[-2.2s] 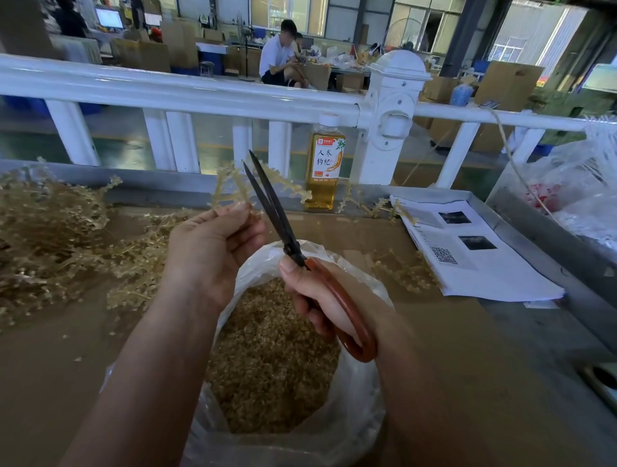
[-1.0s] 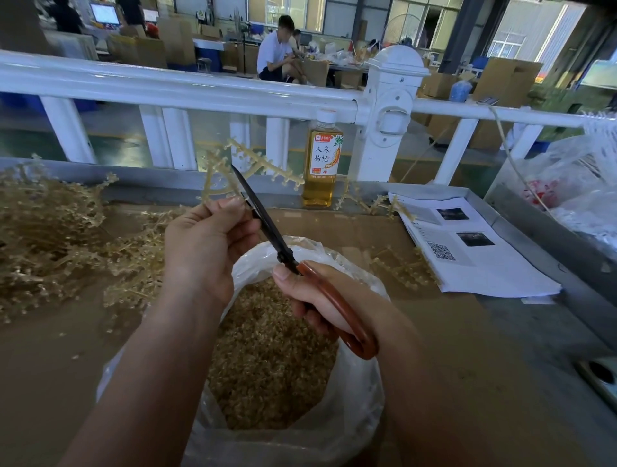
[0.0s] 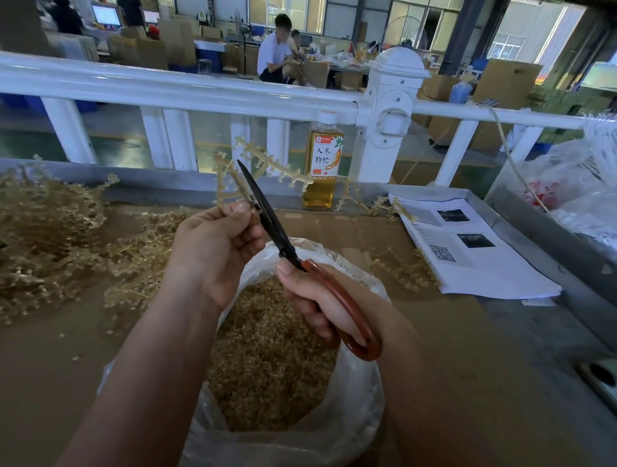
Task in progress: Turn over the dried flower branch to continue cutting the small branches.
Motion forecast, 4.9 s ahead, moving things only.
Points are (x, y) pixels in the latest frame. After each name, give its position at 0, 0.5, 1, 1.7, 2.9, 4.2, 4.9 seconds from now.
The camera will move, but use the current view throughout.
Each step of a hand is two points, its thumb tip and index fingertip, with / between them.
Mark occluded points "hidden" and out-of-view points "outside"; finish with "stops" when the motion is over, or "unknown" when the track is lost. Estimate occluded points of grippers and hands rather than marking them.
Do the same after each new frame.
red-handled scissors: (296, 262) (292, 264) (294, 266) (295, 264) (363, 229) (370, 224) (348, 236)
dried flower branch: (253, 173) (246, 174) (247, 184) (260, 192) (300, 242) (303, 250) (300, 246)
left hand: (249, 205)/(250, 207) (241, 204)/(253, 207) (240, 207)/(242, 210) (250, 214)/(257, 221) (289, 238)/(281, 255) (299, 258)/(302, 262) (306, 257)/(299, 254)
right hand: (272, 252)/(288, 283) (263, 259)/(281, 284) (271, 267)/(271, 289) (267, 259)/(280, 289) (313, 252)/(331, 240) (312, 245)/(333, 231) (297, 244)/(313, 249)

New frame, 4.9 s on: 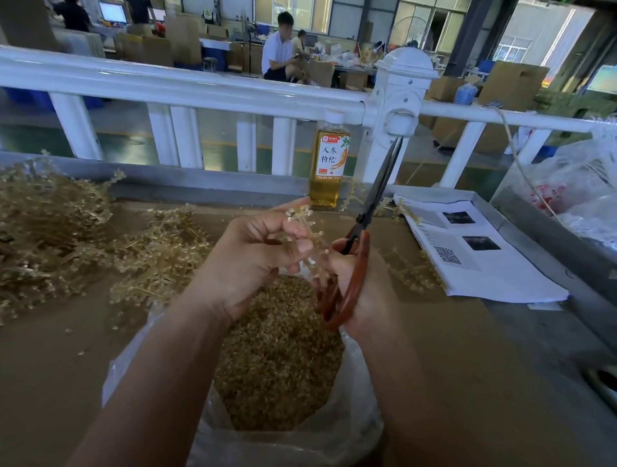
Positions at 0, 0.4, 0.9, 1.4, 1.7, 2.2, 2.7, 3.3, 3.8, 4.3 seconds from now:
red-handled scissors: (357, 234) (355, 240) (356, 229) (355, 232) (338, 237) (317, 263) (317, 270) stops
dried flower branch: (308, 243) (302, 240) (301, 237) (297, 229) (280, 219) (262, 212) (260, 216) stops
left hand: (315, 253)/(309, 250) (299, 246)/(304, 249) (304, 242)/(307, 237) (299, 230)/(306, 244) (279, 212)/(278, 231) (262, 207)/(258, 221) (260, 217)/(254, 229) (264, 223)/(260, 234) (265, 221)/(266, 232) (263, 218)/(255, 226)
right hand: (306, 241)/(322, 246) (312, 227)/(298, 240) (305, 246)/(324, 241) (304, 235)/(321, 242) (314, 229)/(312, 269) (294, 269)/(303, 302) (296, 281)/(304, 307) (295, 279)/(303, 305) (301, 277)/(292, 286) (299, 280)/(296, 286)

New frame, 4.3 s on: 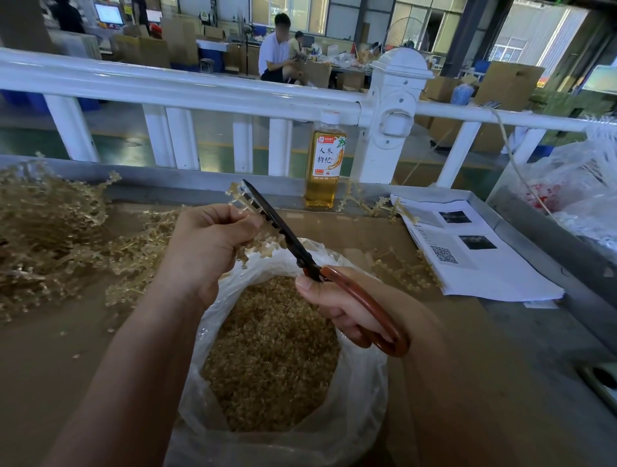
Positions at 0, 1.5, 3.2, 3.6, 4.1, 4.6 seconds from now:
red-handled scissors: (314, 272) (315, 271) (304, 271) (297, 271) (295, 266) (297, 264)
dried flower branch: (256, 220) (272, 232) (256, 252) (250, 245) (253, 244) (254, 240)
left hand: (257, 219)/(250, 227) (269, 232)/(273, 241) (242, 205)/(254, 220) (244, 202)/(249, 220) (257, 204)/(260, 223) (259, 203)/(263, 222)
right hand: (293, 281)/(291, 287) (301, 299)/(311, 304) (284, 289)/(301, 301) (277, 296)/(285, 295) (277, 294)/(292, 298) (284, 289)/(300, 297)

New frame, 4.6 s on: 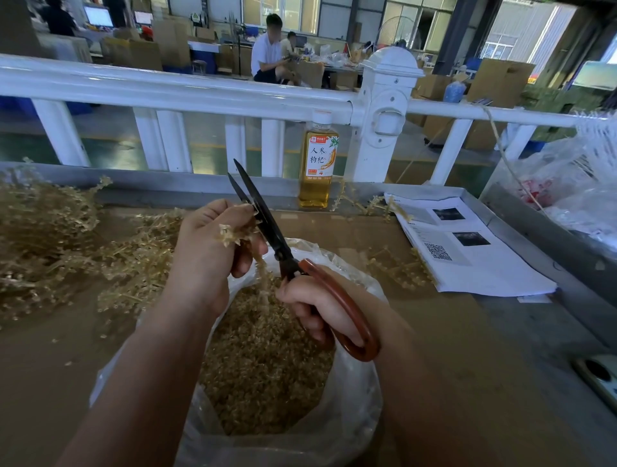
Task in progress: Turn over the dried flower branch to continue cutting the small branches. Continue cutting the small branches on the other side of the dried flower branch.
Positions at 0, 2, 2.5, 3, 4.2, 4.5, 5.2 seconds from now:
red-handled scissors: (290, 266) hidden hidden (304, 251) (339, 229) (361, 224) (363, 222)
dried flower branch: (247, 244) (255, 251) (253, 251) (251, 241) (283, 219) (283, 244) (288, 240)
left hand: (251, 206)/(255, 225) (257, 212)/(265, 230) (257, 216)/(266, 236) (239, 201)/(246, 218) (254, 230)/(258, 226) (247, 218)/(259, 224) (249, 244)/(246, 204)

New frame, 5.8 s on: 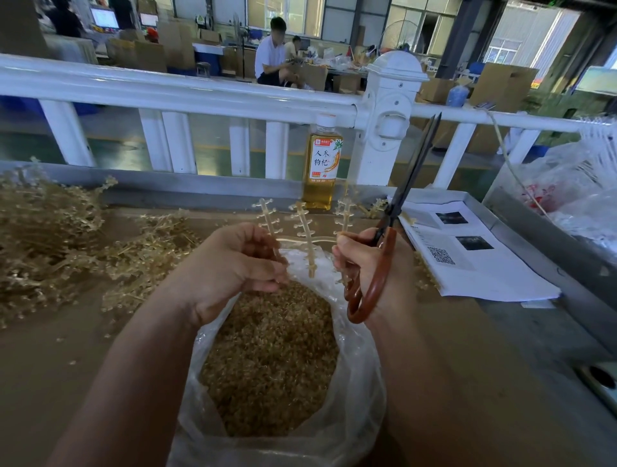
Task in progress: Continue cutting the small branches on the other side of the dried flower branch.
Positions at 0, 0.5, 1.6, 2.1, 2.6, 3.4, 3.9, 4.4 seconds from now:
red-handled scissors: (384, 228) (374, 224) (283, 278) (288, 271) (290, 271) stops
dried flower branch: (307, 238) (259, 203) (212, 188) (230, 189) (233, 190) (240, 189) stops
left hand: (283, 275)/(282, 254) (263, 236)/(261, 224) (230, 204)/(224, 205) (245, 210)/(241, 212) (245, 211)/(243, 213) (252, 216)/(247, 215) stops
right hand: (333, 238)/(357, 236) (333, 218)/(335, 238) (256, 269)/(272, 296) (261, 262)/(273, 294) (260, 261)/(276, 296) (263, 260)/(276, 292) (261, 260)/(275, 295) (265, 259)/(279, 291)

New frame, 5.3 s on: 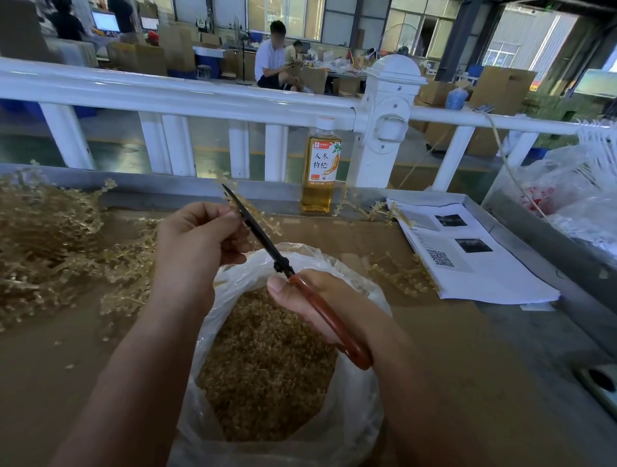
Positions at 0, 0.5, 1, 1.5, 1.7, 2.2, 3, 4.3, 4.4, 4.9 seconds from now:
red-handled scissors: (290, 273) (291, 276) (293, 276) (293, 277) (289, 281) (285, 290) (296, 278) (306, 274) (310, 266) (329, 240)
dried flower branch: (246, 210) (251, 209) (255, 210) (257, 216) (250, 216) (242, 227) (209, 207) (217, 209) (223, 214) (281, 251)
left hand: (238, 212)/(239, 219) (248, 220)/(250, 226) (251, 224)/(255, 229) (243, 222)/(249, 226) (237, 227)/(244, 231) (226, 243)/(238, 246) (219, 215)/(210, 218) (244, 230)/(232, 230) (252, 237)/(247, 241) (284, 276)/(285, 274)
right hand: (258, 274)/(285, 305) (264, 266)/(282, 299) (269, 272)/(282, 303) (263, 274)/(279, 308) (261, 285)/(288, 312) (252, 297)/(287, 319) (263, 284)/(290, 310) (278, 267)/(293, 300) (282, 261)/(290, 290) (283, 270)/(306, 257)

